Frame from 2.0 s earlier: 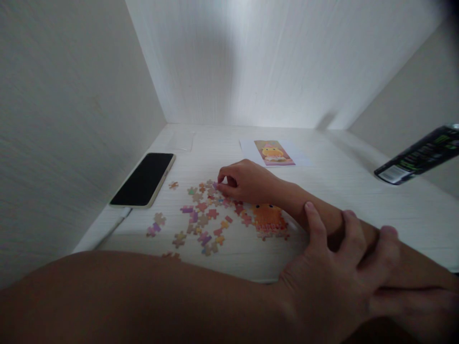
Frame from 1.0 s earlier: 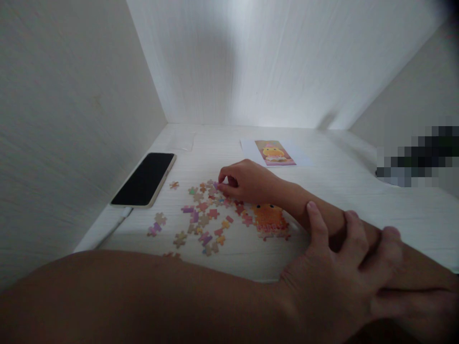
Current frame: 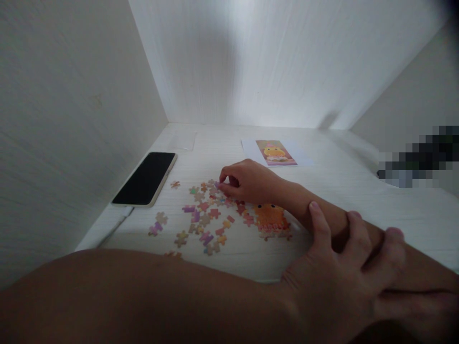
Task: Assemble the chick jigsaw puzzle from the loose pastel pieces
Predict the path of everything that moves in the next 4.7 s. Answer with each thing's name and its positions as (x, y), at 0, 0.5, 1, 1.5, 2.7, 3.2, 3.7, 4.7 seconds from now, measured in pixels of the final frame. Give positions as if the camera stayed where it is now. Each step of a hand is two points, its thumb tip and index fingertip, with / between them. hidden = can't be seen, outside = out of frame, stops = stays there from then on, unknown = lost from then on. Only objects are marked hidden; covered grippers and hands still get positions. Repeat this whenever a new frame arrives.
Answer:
left hand: (381, 295)/outside (380, 295)/(453, 303) (379, 295)/(451, 302) (388, 300)/(454, 302) (388, 301)/(445, 302) (386, 301)/outside unknown

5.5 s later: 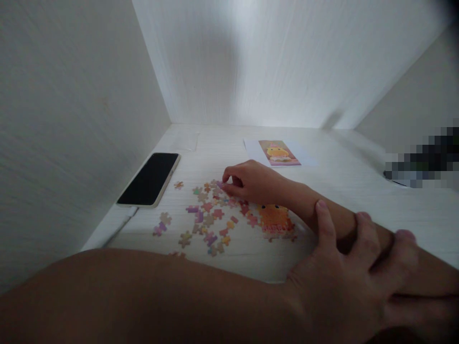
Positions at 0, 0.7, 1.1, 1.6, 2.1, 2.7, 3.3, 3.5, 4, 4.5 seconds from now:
right hand: (225, 186)/(225, 186) (228, 189)/(225, 191) (233, 192)/(221, 188) (228, 192)/(225, 186) (227, 196)/(229, 191) (228, 186)/(225, 184) (226, 189)/(234, 188) (225, 191)/(239, 191) (232, 204)/(234, 199) (248, 216)/(239, 205)

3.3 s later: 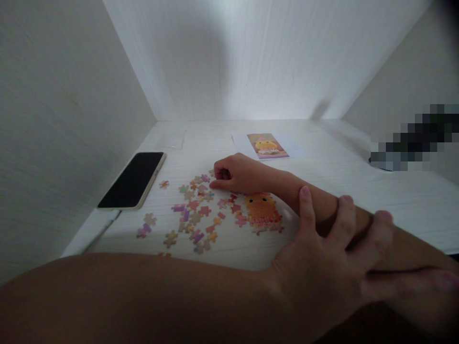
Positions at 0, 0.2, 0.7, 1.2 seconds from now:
right hand: (212, 186)/(221, 185) (211, 188)/(226, 187) (218, 200)/(221, 195) (235, 211)/(225, 201)

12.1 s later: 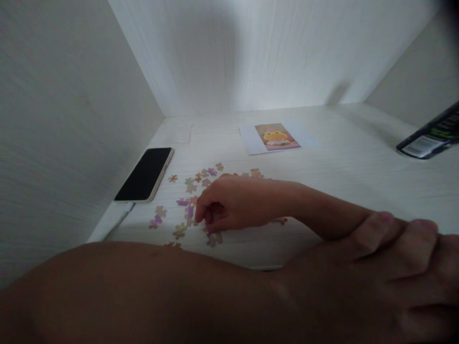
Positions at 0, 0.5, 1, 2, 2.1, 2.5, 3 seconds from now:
right hand: (213, 227)/(199, 227) (208, 199)/(205, 196) (214, 181)/(213, 184) (214, 187)/(216, 191) stops

